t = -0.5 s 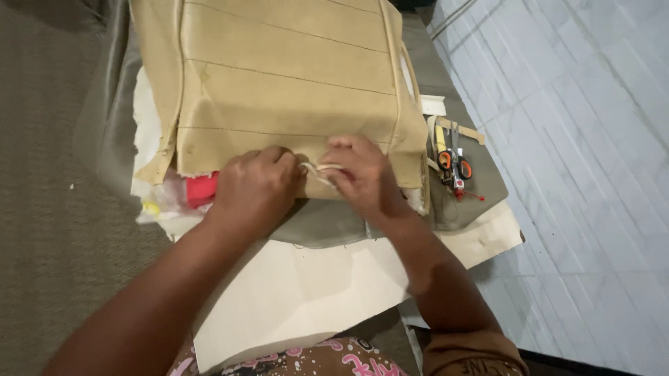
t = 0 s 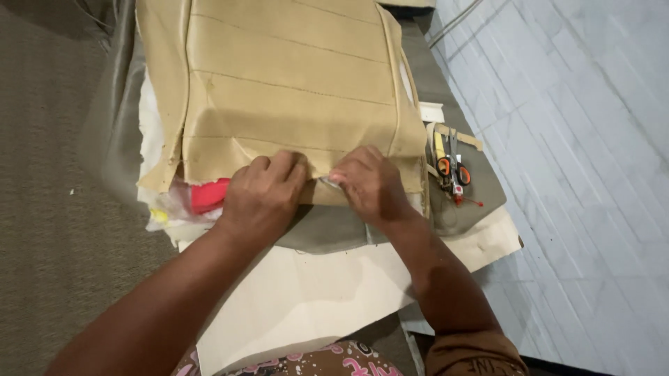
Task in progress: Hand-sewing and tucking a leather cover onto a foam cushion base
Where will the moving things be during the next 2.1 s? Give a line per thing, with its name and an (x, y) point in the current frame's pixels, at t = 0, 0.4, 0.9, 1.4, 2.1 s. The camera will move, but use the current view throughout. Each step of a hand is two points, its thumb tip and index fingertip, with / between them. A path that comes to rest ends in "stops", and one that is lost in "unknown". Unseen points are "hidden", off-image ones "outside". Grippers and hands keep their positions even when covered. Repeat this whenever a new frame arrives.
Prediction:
left hand: (302, 170)/(301, 164) (303, 169)/(293, 179) (303, 174)/(291, 181) (309, 179)/(296, 186) (316, 189)/(302, 177)
right hand: (327, 178)/(334, 173) (322, 174)/(325, 161) (351, 175)/(350, 168) (341, 175)/(342, 174) (326, 181)/(338, 178)

